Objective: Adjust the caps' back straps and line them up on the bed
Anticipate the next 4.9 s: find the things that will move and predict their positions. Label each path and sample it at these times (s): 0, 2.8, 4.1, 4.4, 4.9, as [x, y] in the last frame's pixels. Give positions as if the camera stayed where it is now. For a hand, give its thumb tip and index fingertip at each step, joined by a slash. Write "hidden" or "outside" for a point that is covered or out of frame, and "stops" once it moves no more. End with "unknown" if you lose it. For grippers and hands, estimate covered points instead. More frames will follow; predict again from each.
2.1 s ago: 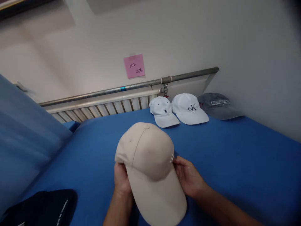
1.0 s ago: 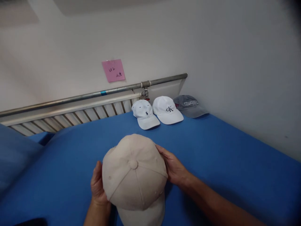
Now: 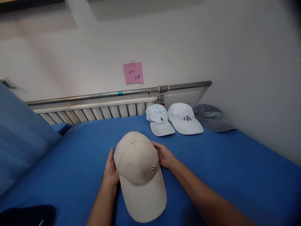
beige baseball cap: [140, 173] [127, 151] [134, 126] [136, 120] [137, 123]
right hand: [149, 143]/[147, 144] [150, 164]/[147, 156] [144, 129]/[141, 130] stops

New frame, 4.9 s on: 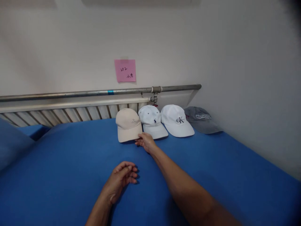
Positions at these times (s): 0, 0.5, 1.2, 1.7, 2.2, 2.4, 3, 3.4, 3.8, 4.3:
dark navy baseball cap: outside outside outside hidden outside outside outside hidden outside [216, 224]
left hand: [135, 164]/[134, 165] [135, 165]/[135, 165] [109, 172]/[111, 170] outside [50, 218]/[50, 209] [115, 182]/[116, 180] outside/[141, 206] outside outside [151, 187]/[147, 181]
right hand: [137, 131]/[136, 131] [138, 141]/[137, 138] [137, 172]/[136, 172] [146, 195]/[144, 194] [164, 173]/[157, 165] [181, 183]/[169, 159] [186, 175]/[177, 172] outside [169, 196]/[166, 200] [179, 177]/[183, 186]

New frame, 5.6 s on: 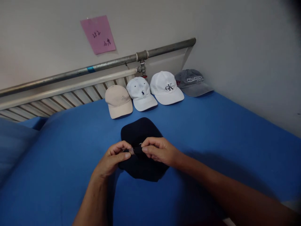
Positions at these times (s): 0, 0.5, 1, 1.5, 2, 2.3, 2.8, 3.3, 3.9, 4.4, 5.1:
left hand: [130, 154]/[130, 151] [130, 154]/[131, 152] [131, 154]/[132, 153] [131, 154]/[132, 154] stops
right hand: [142, 149]/[144, 152] [143, 148]/[145, 151] [143, 149]/[144, 152] [144, 151]/[145, 154] [143, 153]/[144, 155] [144, 153]/[145, 154] [143, 155]/[144, 155] [143, 155]/[143, 155] [144, 155]/[144, 156] [142, 156]/[141, 156] [145, 161]/[141, 154]

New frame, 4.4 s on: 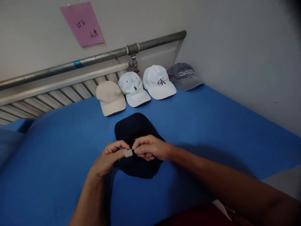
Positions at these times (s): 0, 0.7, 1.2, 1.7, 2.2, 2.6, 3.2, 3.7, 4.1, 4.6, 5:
dark navy baseball cap: [138, 146] [138, 146] [138, 147] [139, 148] [139, 149] [138, 149] [138, 150] [138, 149] [137, 147] [135, 152] [134, 154]
left hand: [128, 150]/[128, 151] [128, 149]/[128, 151] [129, 153]/[128, 154] [128, 145]/[129, 149] [128, 159]/[122, 161] [128, 162]/[122, 163] [126, 157]/[124, 159] [126, 161]/[130, 154] [125, 151]/[129, 149] [117, 152]/[119, 140] [123, 149]/[121, 142]
right hand: [135, 152]/[135, 152] [138, 156]/[134, 150] [138, 157]/[135, 150] [135, 161]/[131, 153] [132, 161]/[132, 155] [130, 162]/[135, 163] [132, 157]/[133, 154] [133, 151]/[134, 150] [134, 155]/[133, 155] [136, 154]/[136, 152] [135, 152]/[135, 152]

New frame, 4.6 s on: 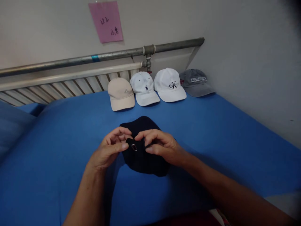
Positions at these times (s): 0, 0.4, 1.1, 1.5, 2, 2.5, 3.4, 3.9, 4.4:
left hand: [128, 144]/[130, 134] [133, 143]/[131, 135] [139, 146]/[134, 139] [140, 146]/[134, 140] [140, 145]/[134, 139] [137, 142]/[131, 138] [135, 145]/[131, 140] [133, 145]/[130, 141] [133, 145]/[128, 143]
right hand: [147, 148]/[147, 147] [146, 146]/[146, 147] [143, 150]/[147, 153] [140, 151]/[142, 154] [141, 149]/[143, 152] [144, 149]/[140, 139] [151, 150]/[145, 150] [148, 159]/[138, 151] [147, 151]/[139, 151]

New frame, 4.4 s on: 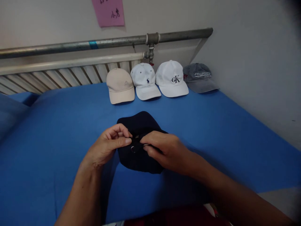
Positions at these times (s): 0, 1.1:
left hand: [132, 140]/[127, 137] [135, 153]/[134, 151]
right hand: [147, 146]/[139, 146] [152, 150]/[146, 145]

